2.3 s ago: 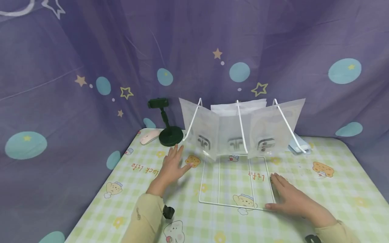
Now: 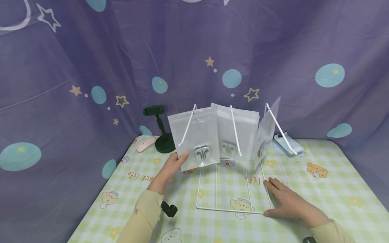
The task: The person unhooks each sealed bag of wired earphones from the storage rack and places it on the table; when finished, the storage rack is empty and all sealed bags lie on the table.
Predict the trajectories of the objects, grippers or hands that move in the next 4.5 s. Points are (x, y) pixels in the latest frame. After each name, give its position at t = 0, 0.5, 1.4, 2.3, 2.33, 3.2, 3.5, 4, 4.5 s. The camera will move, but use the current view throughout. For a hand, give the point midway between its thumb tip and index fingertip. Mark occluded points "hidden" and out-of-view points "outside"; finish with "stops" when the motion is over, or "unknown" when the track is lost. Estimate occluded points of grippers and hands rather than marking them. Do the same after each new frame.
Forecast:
clear sealed bag of black earphones: (195, 139) (193, 144) (187, 157) (182, 174) (182, 176) (140, 167) (159, 174) (175, 179) (179, 182)
left hand: (185, 154) (182, 159) (172, 172) (164, 187) (164, 188) (131, 180) (142, 183) (158, 185) (159, 185)

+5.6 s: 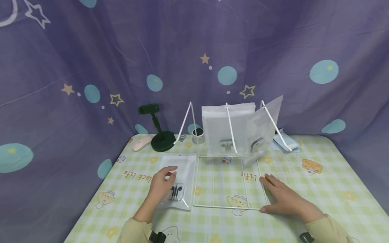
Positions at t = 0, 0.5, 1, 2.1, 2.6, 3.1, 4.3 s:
frosted sealed bag of black earphones: (227, 132) (227, 132) (227, 132) (227, 132) (227, 132) (227, 135) (227, 150)
left hand: (172, 170) (191, 160) (198, 148) (207, 152) (212, 153) (211, 154) (203, 165)

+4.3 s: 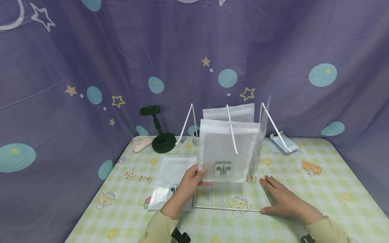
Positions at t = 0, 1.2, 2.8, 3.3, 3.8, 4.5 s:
frosted sealed bag of black earphones: (227, 151) (231, 180) (113, 151) (121, 167) (130, 178) (132, 181)
left hand: (204, 167) (199, 191) (102, 178) (100, 186) (105, 189) (105, 193)

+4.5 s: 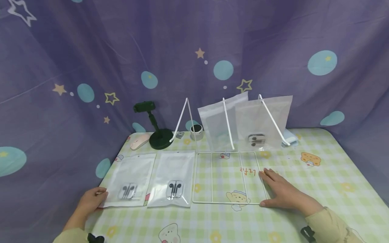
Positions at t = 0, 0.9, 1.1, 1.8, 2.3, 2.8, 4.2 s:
left hand: (103, 192) (135, 177) (159, 177) (197, 190) stops

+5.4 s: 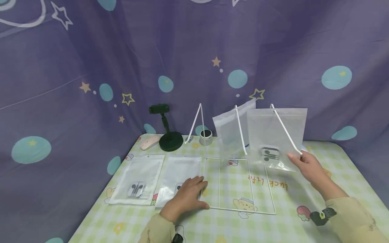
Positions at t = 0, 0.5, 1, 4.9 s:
white sealed bag of black earphones: (276, 138) (282, 149) (289, 159) hidden
right hand: (287, 159) (292, 166) (301, 179) unknown

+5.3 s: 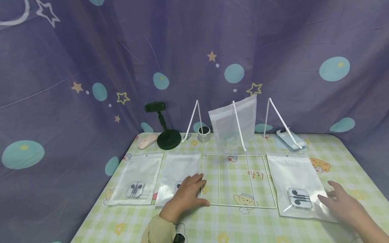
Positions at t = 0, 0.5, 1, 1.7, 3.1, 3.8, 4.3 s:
frosted sealed bag of teal earphones: (234, 125) (234, 125) (234, 125) (234, 125) (240, 130) (242, 140) (245, 147)
right hand: (319, 186) (284, 166) (255, 138) (247, 129) (248, 147) (253, 156) (258, 162)

